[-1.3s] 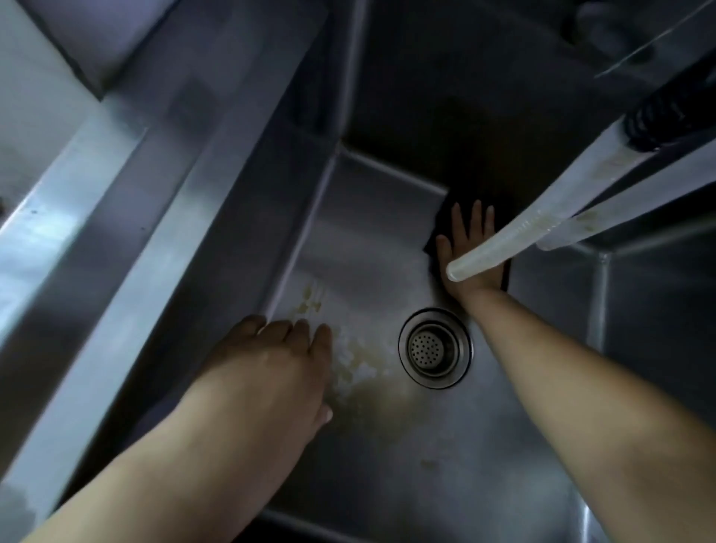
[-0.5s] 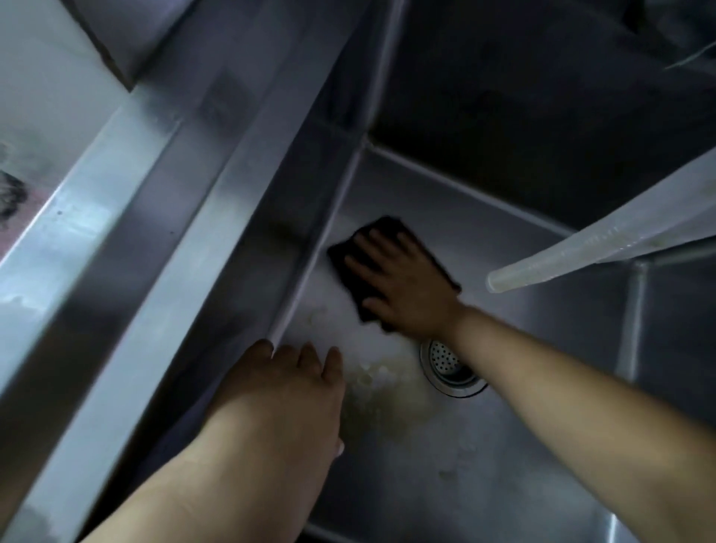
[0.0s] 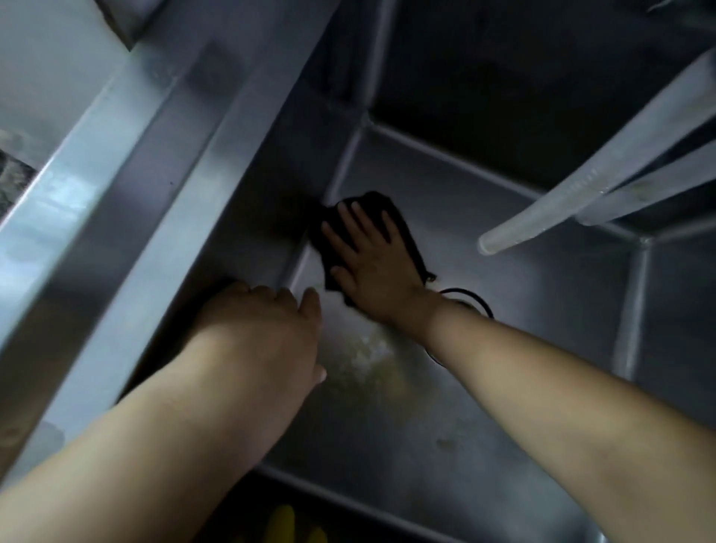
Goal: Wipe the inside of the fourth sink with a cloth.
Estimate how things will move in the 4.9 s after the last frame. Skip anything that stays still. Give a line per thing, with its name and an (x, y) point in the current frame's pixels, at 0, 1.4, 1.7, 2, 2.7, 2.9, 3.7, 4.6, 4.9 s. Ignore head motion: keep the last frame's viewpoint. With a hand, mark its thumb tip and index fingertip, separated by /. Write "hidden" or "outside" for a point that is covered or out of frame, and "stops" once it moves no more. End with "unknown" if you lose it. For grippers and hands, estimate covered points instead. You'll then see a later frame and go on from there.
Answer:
dark brown cloth: (364, 241) (352, 268) (301, 375) (351, 435) (348, 359) (383, 358) (461, 426) (495, 351) (470, 355)
left hand: (334, 353)/(333, 267) (250, 377)/(259, 359) (253, 378)/(259, 361) (240, 388)/(241, 366) (252, 387)/(235, 361) (266, 393)/(233, 377) (377, 405)/(375, 386) (386, 382)/(442, 325) (385, 379)/(445, 329)
right hand: (335, 266)/(327, 225) (320, 299)/(315, 253) (278, 435)/(252, 392) (360, 495)/(322, 464) (332, 410)/(307, 362) (366, 401)/(346, 351) (447, 471)/(422, 418) (447, 337)/(433, 337) (449, 347)/(438, 341)

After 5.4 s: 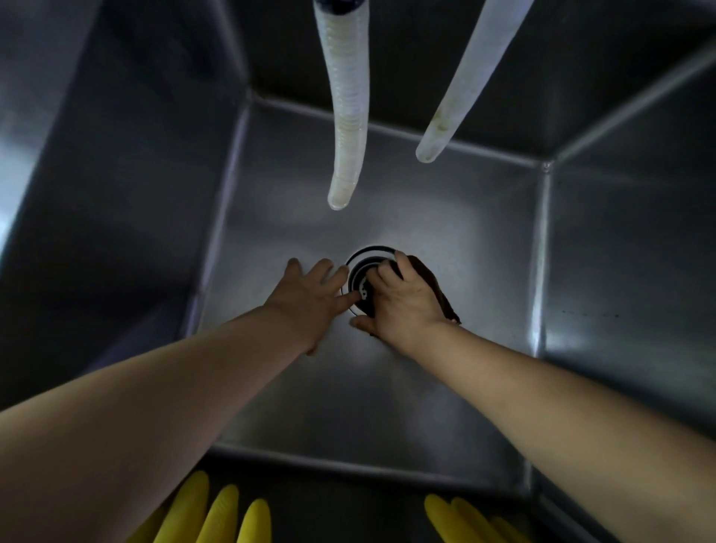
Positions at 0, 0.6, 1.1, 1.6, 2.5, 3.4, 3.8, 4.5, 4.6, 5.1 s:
dark brown cloth: (416, 286) (418, 295) (466, 281) (334, 320) (390, 350) (417, 210) (401, 345) (282, 206) (280, 180) (354, 156)
left hand: (313, 345)/(359, 283) (317, 345)/(361, 279) (317, 346)/(362, 279) (274, 298)/(278, 224) (264, 248)/(255, 219) (215, 255)/(216, 242) (218, 257)/(216, 251) (223, 251)/(225, 242) (224, 249)/(231, 236) (267, 297)/(269, 241)
right hand: (348, 315)/(365, 274) (358, 295)/(356, 296) (463, 303)/(464, 278) (323, 349)/(306, 307) (374, 385)/(362, 337) (399, 218)/(410, 181) (373, 367)/(383, 322) (265, 234)/(261, 193) (262, 206)/(261, 162) (334, 166)/(350, 128)

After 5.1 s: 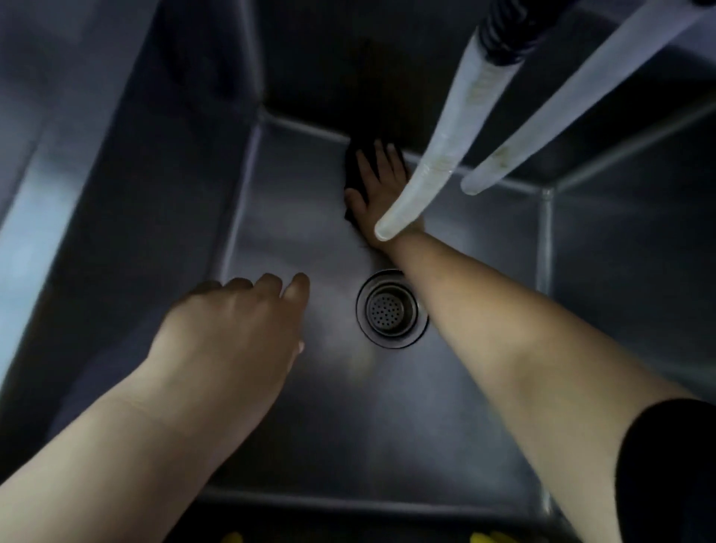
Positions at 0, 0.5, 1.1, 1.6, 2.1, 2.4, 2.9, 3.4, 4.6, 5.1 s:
dark brown cloth: (369, 179) (507, 260) (506, 289) (449, 388) (433, 445) (343, 414) (318, 237) (249, 373) (496, 212) (513, 341)
left hand: (304, 331)/(305, 271) (312, 339)/(307, 291) (302, 337)/(290, 300) (307, 350)/(289, 316) (302, 331)/(282, 296) (291, 308)/(271, 290) (278, 301)/(285, 260) (152, 391)/(173, 358) (475, 466)/(430, 387) (449, 490)/(436, 394)
right hand: (351, 189)/(365, 151) (486, 276)/(506, 243) (480, 308)/(497, 271) (442, 419)/(434, 369) (431, 491)/(405, 440) (350, 456)/(320, 418) (302, 264)/(299, 219) (227, 431)/(201, 392) (475, 234)/(483, 198) (479, 364)/(498, 317)

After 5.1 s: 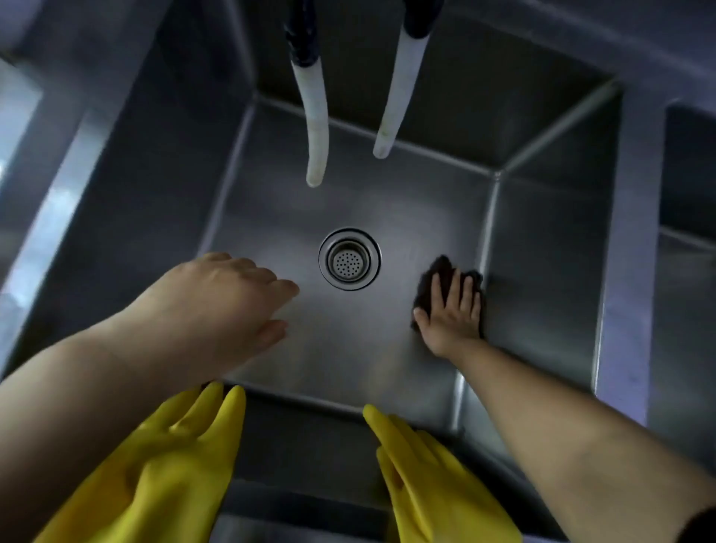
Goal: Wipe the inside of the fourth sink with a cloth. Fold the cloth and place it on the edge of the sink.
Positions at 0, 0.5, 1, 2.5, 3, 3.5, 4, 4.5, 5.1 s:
dark brown cloth: (444, 293) (389, 366) (308, 339) outside outside outside outside outside outside
left hand: (303, 321)/(318, 279) (167, 400)/(179, 350) (127, 410)/(152, 313) outside outside outside outside outside outside
right hand: (414, 309)/(436, 274) (395, 364)/(413, 327) (319, 354)/(318, 309) outside outside outside outside outside outside

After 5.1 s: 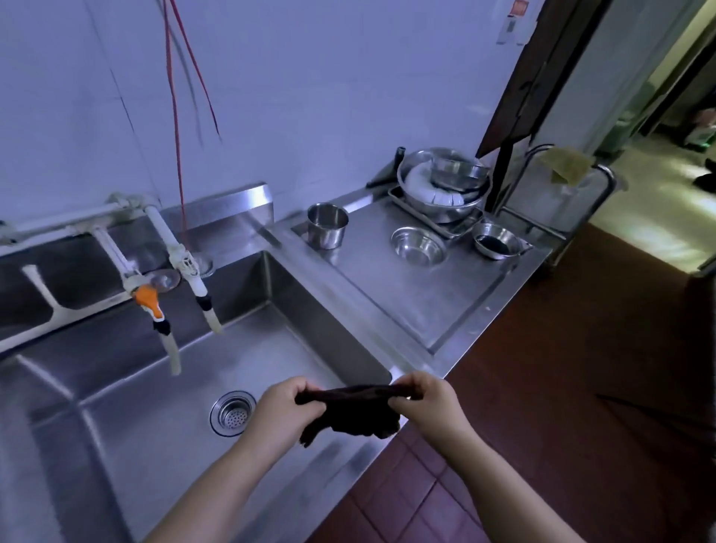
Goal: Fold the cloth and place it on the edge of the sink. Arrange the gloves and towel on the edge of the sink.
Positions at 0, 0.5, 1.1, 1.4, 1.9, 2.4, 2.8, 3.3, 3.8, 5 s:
dark brown cloth: (356, 410) (339, 291) (331, 293) (332, 294) (325, 287) stops
left hand: (317, 410)/(325, 404) (317, 296)/(324, 289) (325, 318)/(329, 310) (324, 318)/(328, 305) (282, 351)/(280, 342) outside unknown
right hand: (393, 404)/(392, 395) (366, 276)/(362, 267) (373, 286)/(356, 288) (369, 280)/(352, 283) (313, 295)/(301, 301) (154, 508)/(147, 521) outside unknown

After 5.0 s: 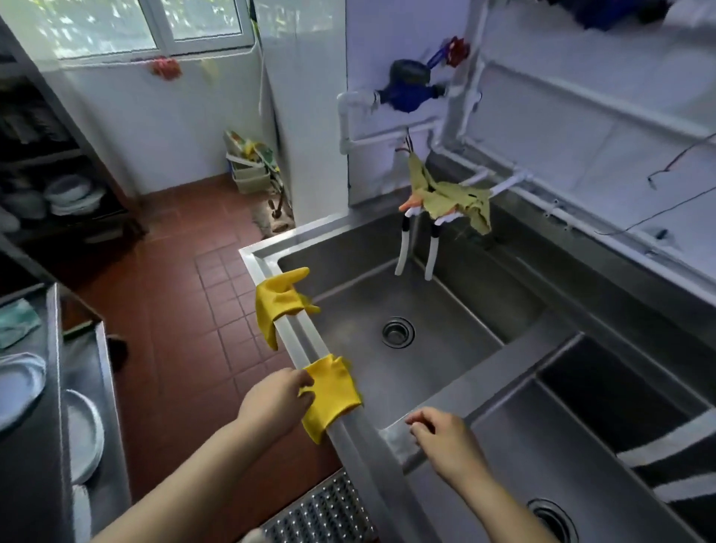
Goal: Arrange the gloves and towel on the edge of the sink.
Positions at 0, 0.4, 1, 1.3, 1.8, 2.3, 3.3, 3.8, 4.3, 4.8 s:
yellow rubber glove: (280, 301) (280, 301) (280, 301) (277, 297) (273, 290) (263, 262) (358, 242) (491, 444) outside hidden
yellow rubber glove: (329, 394) (329, 394) (290, 308) (283, 298) (286, 298) (291, 273) (355, 244) (492, 465) outside hidden
olive green towel: (450, 199) (450, 199) (450, 199) (450, 199) (450, 199) (450, 199) (471, 261) outside hidden hidden
left hand: (312, 389)/(313, 377) (328, 351)/(318, 355) (292, 277)/(293, 272) (265, 275)/(262, 276) (267, 275)/(264, 271) (289, 248)/(286, 237) (352, 216)/(357, 197) (511, 436)/(538, 412) unknown
right hand: (414, 429)/(402, 429) (411, 392)/(402, 390) (345, 326)/(338, 322) (343, 328)/(331, 320) (338, 321)/(327, 314) (378, 276)/(368, 268) (489, 217)/(486, 228) outside unknown

